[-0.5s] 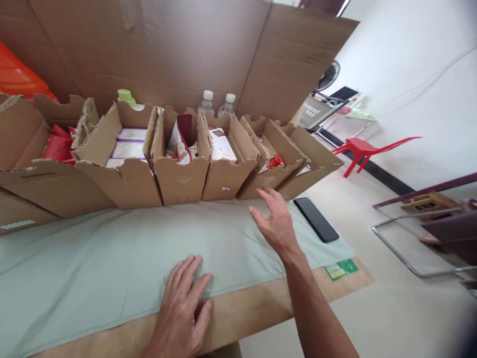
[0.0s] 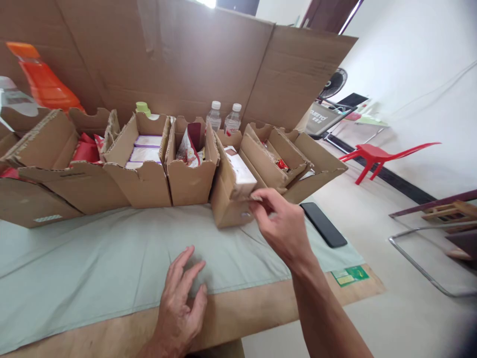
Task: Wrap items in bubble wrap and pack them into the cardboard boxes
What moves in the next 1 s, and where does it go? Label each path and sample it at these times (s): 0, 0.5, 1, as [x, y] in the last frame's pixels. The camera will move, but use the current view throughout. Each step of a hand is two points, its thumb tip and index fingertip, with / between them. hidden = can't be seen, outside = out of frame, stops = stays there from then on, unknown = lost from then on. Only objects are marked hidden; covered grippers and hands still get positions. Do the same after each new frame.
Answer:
cardboard box with white carton: [236, 181] [296, 263] [188, 214]
left hand: [195, 281]/[205, 266] [227, 263]/[215, 222] [150, 267]/[124, 236]
right hand: [255, 201]/[250, 199] [345, 344]/[347, 302] [225, 241]/[229, 229]

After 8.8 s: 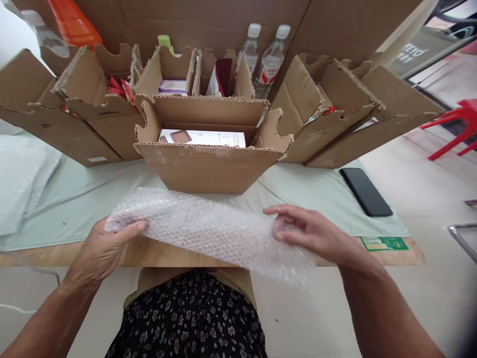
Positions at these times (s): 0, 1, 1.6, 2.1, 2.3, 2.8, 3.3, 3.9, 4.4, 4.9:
bubble wrap strip: [212, 232] [212, 210] [212, 210] [212, 210] [212, 210] [210, 217] [233, 245] [240, 259] [288, 289] [267, 272]
left hand: [151, 226]/[143, 218] [181, 185]/[169, 162] [173, 177]/[166, 162] [183, 217]/[180, 188] [193, 242]/[202, 224] [157, 217]/[154, 205] [168, 230]/[174, 220] [169, 228]/[165, 233] [310, 200]/[329, 186] [246, 235]/[259, 227]
right hand: [271, 233]/[261, 217] [241, 179]/[250, 178] [239, 175]/[245, 174] [249, 208]/[244, 191] [234, 238]/[227, 229] [263, 209]/[262, 199] [286, 263]/[285, 259] [298, 275]/[300, 255] [301, 305]/[303, 303] [258, 316]/[248, 312]

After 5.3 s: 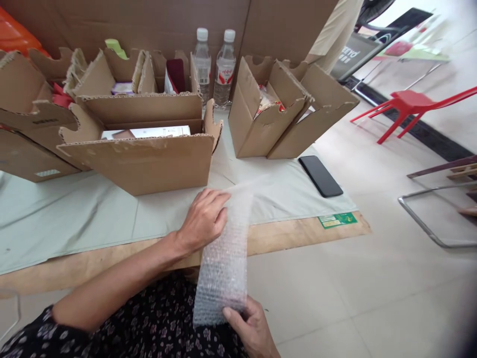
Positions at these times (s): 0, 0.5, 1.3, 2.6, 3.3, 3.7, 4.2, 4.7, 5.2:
bubble wrap strip: [226, 254] [235, 226] [236, 202] [234, 204] [234, 205] [234, 198] [202, 225] [189, 239] [199, 79]
left hand: [222, 204]/[231, 195] [184, 280]/[222, 265] [214, 228]/[222, 209] [214, 231]/[225, 226] [215, 222]/[224, 215] [208, 227]/[211, 218] [212, 241]/[219, 226] [206, 257]/[217, 241] [169, 223]/[175, 214]
right hand: [224, 305]/[216, 303] [232, 284]/[221, 281] [239, 250]/[236, 236] [245, 235]/[240, 225] [247, 234]/[246, 220] [243, 221]/[240, 212] [243, 240]/[240, 217] [209, 249]/[208, 236] [228, 73]/[233, 77]

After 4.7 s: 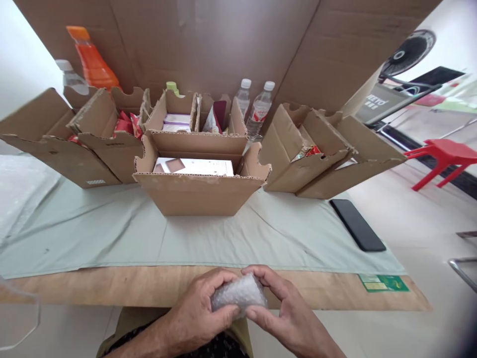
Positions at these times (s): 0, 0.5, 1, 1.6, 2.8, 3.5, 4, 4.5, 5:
cardboard box with white carton: [200, 179] [200, 179] [200, 179] [200, 179] [198, 205] [294, 241] [294, 206] [268, 168] [264, 160]
bubble wrap strip: [238, 294] [275, 146] [244, 168] [239, 174] [252, 211] [328, 267] hidden hidden hidden
left hand: [235, 307]/[247, 288] [197, 256]/[204, 247] [197, 263]/[207, 255] [187, 256]/[196, 249] [157, 253]/[143, 219] [224, 226]/[224, 205] [235, 241]/[233, 204] [232, 252]/[237, 218] [229, 249]/[236, 219]
right hand: [241, 300]/[238, 280] [292, 138]/[289, 136] [241, 166]/[245, 168] [246, 166]/[245, 166] [233, 239]/[242, 220] [300, 295]/[313, 269] [276, 251]/[322, 236] [253, 196]/[310, 184] [244, 210]/[247, 191]

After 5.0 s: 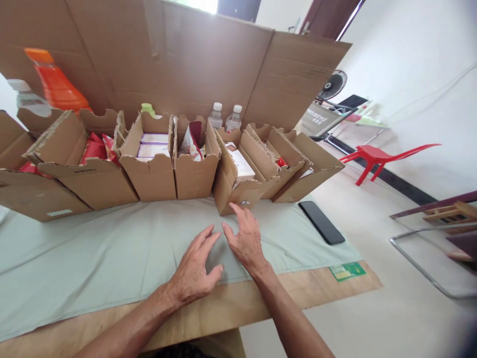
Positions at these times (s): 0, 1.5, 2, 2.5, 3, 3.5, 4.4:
cardboard box with white carton: [240, 174] [239, 165] [230, 152] stops
cardboard box with maroon and white pouch: [196, 158] [196, 158] [196, 158] [198, 188] [202, 234] [213, 256] [218, 191]
left hand: [216, 265]/[220, 233] [211, 265]/[220, 244] [208, 251]/[216, 236] [146, 208]/[140, 196] [123, 341]/[128, 320] [161, 320]/[149, 284] [154, 240]/[152, 215]
right hand: [226, 223]/[228, 204] [260, 180]/[259, 183] [226, 173]/[223, 149] [207, 222]/[200, 221] [248, 205]/[238, 203] unknown

